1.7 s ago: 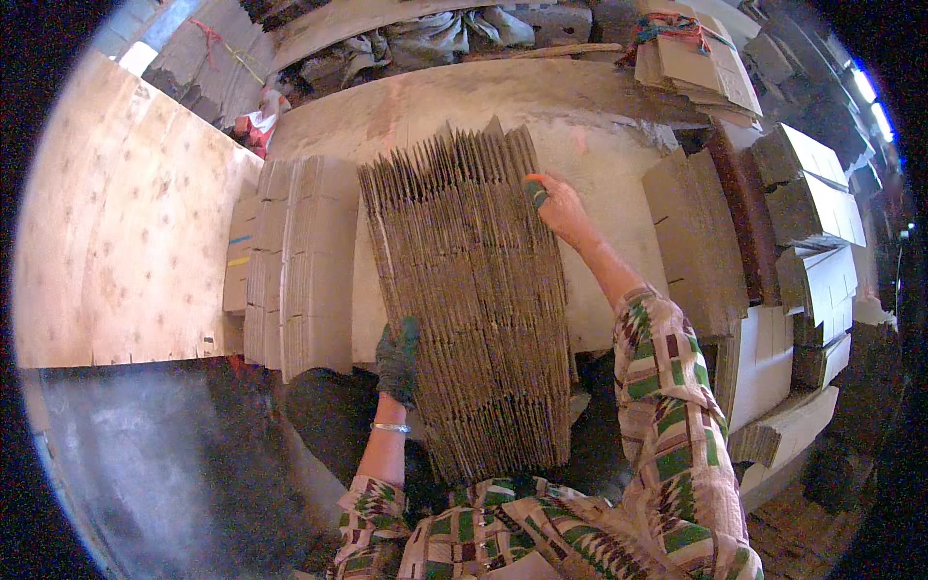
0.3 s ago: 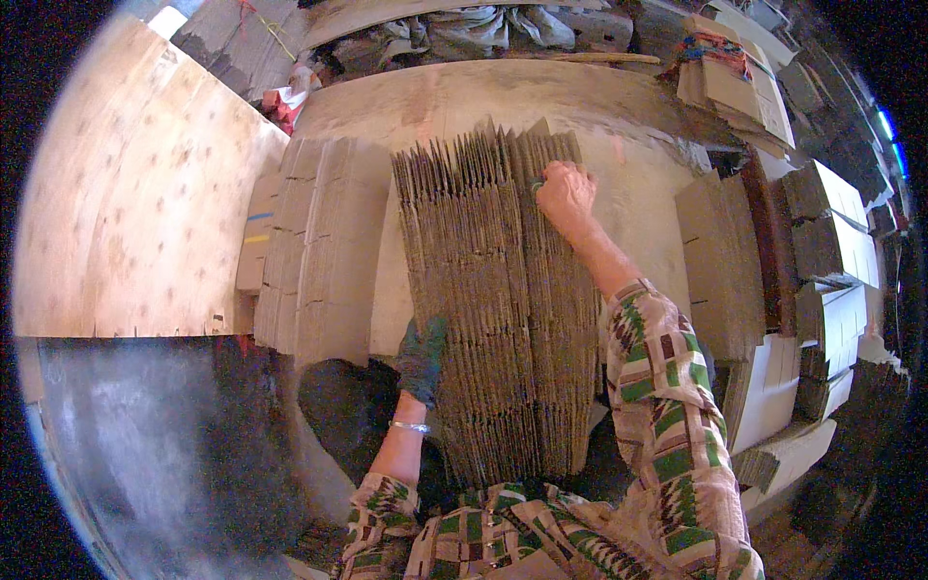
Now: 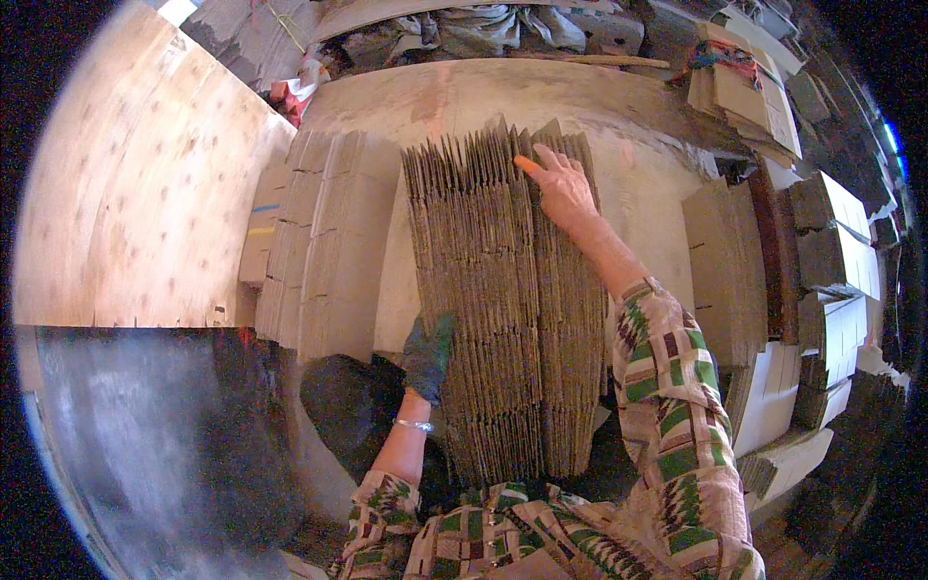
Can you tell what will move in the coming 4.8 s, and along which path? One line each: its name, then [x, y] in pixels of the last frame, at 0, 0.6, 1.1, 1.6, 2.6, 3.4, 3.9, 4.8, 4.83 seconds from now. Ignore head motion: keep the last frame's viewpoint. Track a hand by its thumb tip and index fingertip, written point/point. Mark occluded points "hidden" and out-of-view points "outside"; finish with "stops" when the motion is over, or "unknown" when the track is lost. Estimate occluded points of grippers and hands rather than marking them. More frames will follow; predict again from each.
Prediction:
right hand: [549, 187]/[526, 159] [532, 179]/[537, 167] [525, 185]/[504, 171] [510, 181]/[510, 168] [502, 182]/[495, 171] [491, 185]/[458, 165] [465, 180]/[471, 166] [448, 192]/[445, 168] [456, 189]/[452, 163]

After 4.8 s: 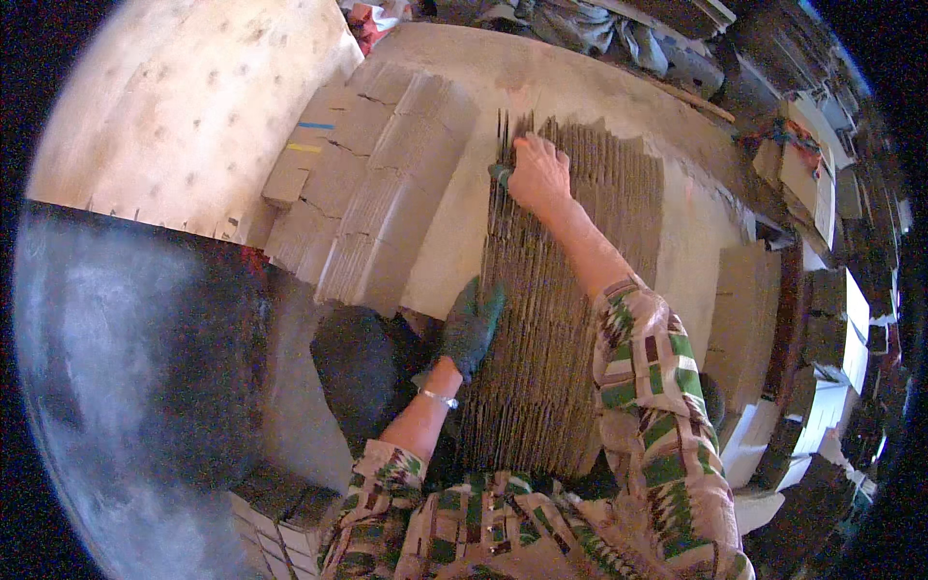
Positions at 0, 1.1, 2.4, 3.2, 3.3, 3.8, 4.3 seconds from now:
thick bundle of folded cardboard dividers: [561, 293] [617, 212] [533, 277] [539, 286] [540, 285] [527, 285] [525, 286]
left hand: [492, 297]/[486, 284] [530, 213]/[491, 153] [505, 278]/[494, 269] [543, 302]/[485, 232] [549, 311]/[500, 237] [527, 301]/[478, 236] [533, 300]/[482, 235]
right hand: [525, 168]/[527, 142] [721, 236]/[744, 180] [569, 267]/[579, 258] [590, 269]/[619, 227] [591, 275]/[611, 232] [545, 242]/[556, 212] [569, 237]/[568, 218]

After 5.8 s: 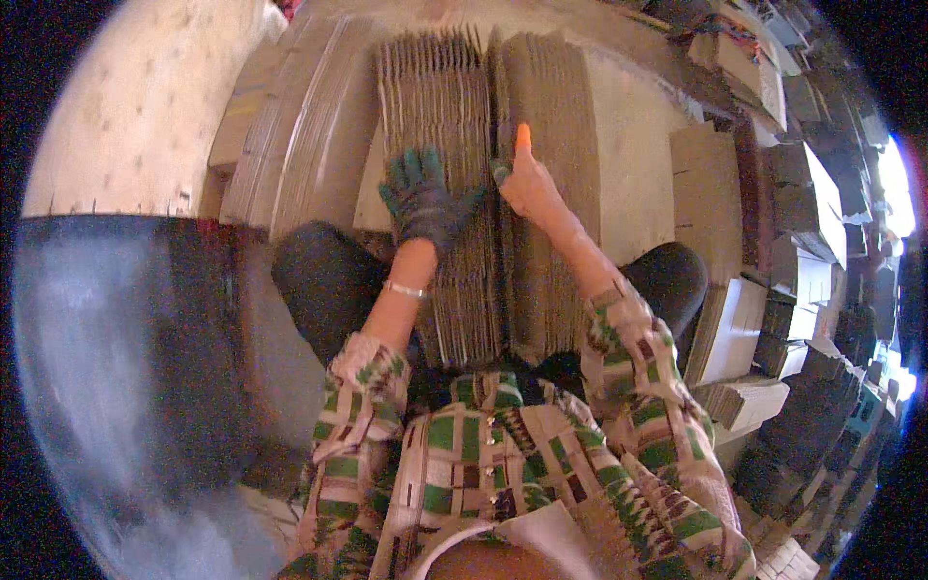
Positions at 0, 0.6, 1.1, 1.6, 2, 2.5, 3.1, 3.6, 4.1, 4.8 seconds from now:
thick bundle of folded cardboard dividers: [486, 191] [482, 181] [480, 185] [482, 189] [479, 187] [474, 187] [481, 187] [485, 186] [486, 183] [411, 63]
left hand: [484, 191]/[425, 145] [551, 264]/[549, 206] [526, 260]/[521, 199] [527, 258]/[532, 196] [527, 261]/[535, 196] [524, 257]/[528, 198] [521, 246]/[530, 194] [431, 163]/[379, 144] [453, 176]/[428, 180] [299, 95]/[341, 51]
right hand: [510, 174]/[534, 123] [579, 167]/[586, 144] [555, 175]/[554, 157] [554, 179]/[548, 137] [580, 181]/[576, 153] [556, 158]/[554, 147] [550, 174]/[571, 129] [599, 174]/[617, 154] [533, 177]/[548, 157] [519, 19]/outside

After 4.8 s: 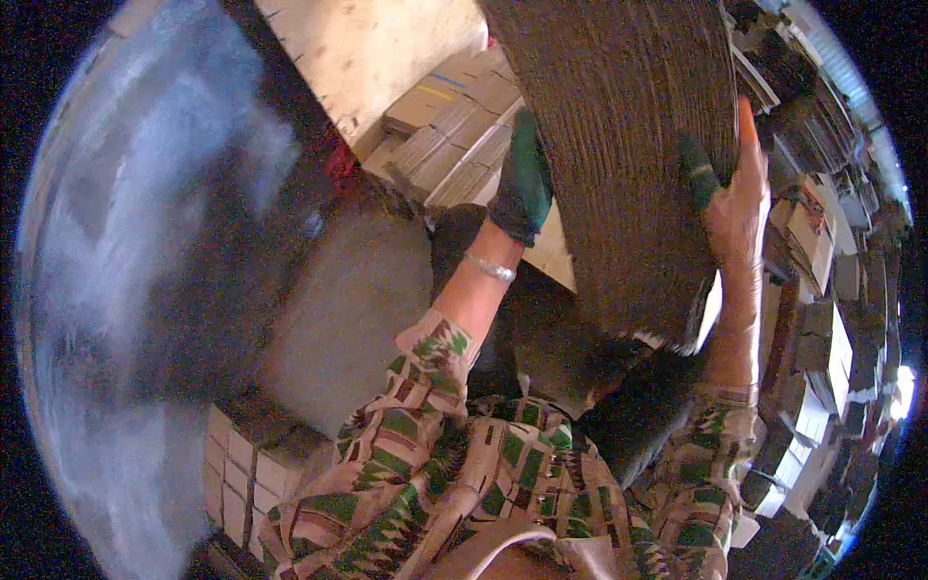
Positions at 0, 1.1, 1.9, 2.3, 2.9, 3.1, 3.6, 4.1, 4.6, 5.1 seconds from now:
thick bundle of folded cardboard dividers: [624, 145] [143, 490] [274, 538] [271, 495] [271, 488] [262, 491] [249, 487] [268, 483] [249, 480] [249, 480]
left hand: [528, 115]/[565, 103] [179, 463]/[154, 406] [296, 558]/[287, 535] [287, 529]/[288, 510] [272, 518]/[276, 504] [270, 519]/[276, 505] [263, 521]/[270, 510] [224, 472]/[230, 495] [257, 496]/[270, 516] [268, 282]/[237, 276]

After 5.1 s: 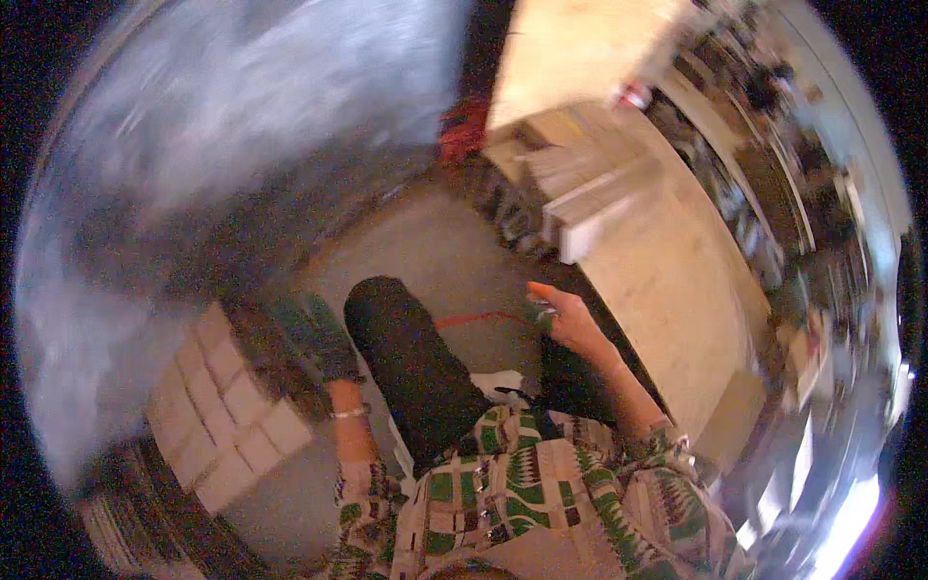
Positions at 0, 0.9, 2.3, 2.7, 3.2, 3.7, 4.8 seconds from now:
small stack of slotted cardboard strips: hidden hidden hidden [521, 563] [521, 563] [521, 563] [508, 494]
left hand: [334, 351]/[297, 332] [543, 452]/[548, 426] [574, 403]/[587, 382] [587, 378]/[589, 368] [604, 357]/[609, 352] [622, 348]/[628, 347] [548, 237]/[558, 253]
right hand: [546, 332]/[526, 299] [663, 415]/[669, 386] [715, 517]/[743, 515] outside outside outside [528, 511]/[544, 511]

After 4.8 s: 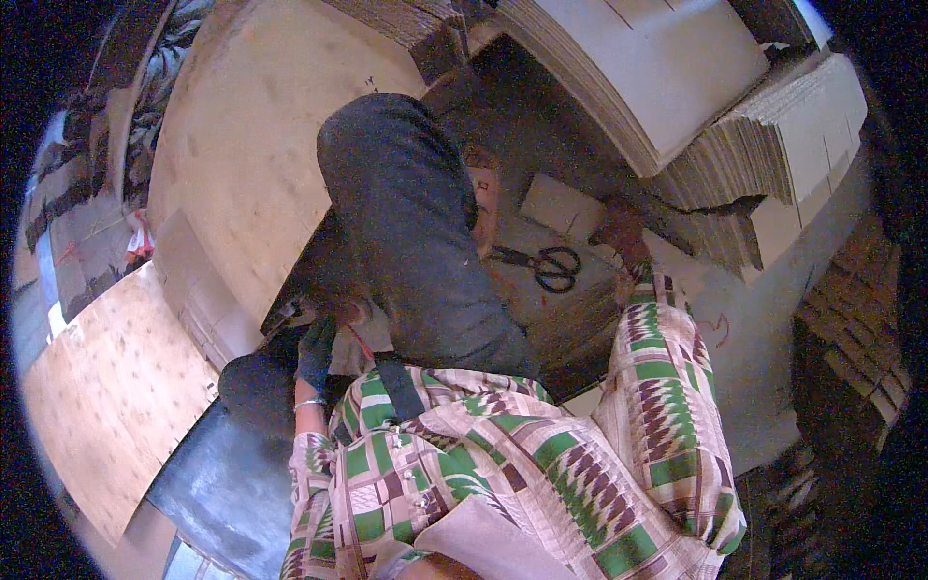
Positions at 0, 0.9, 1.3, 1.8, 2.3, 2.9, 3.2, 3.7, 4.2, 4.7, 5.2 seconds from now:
small stack of slotted cardboard strips: [597, 228] [590, 225] [579, 202] outside [243, 61] [251, 146] [248, 202] [208, 265] [212, 282] [198, 257] [198, 257]
pair of slotted cardboard strips: hidden hidden hidden hidden hidden hidden hidden hidden hidden outside [286, 40]
left hand: [325, 338]/[331, 320] [339, 325]/[344, 308] [339, 323]/[338, 306] [324, 256]/[315, 236] [355, 232]/[354, 221] [326, 193]/[299, 205] [342, 213]/[322, 231] [265, 260]/[246, 277] [290, 268]/[250, 281] [280, 283]/[266, 290] [268, 244]/[269, 245]
right hand: [608, 230]/[611, 205] [585, 222]/[589, 198] [581, 215]/[584, 193] outside [265, 83]/[272, 57] [292, 98]/[295, 99] [359, 165]/[354, 160] [344, 200]/[343, 190] [388, 139]/[377, 115] outside [365, 24]/[333, 0]

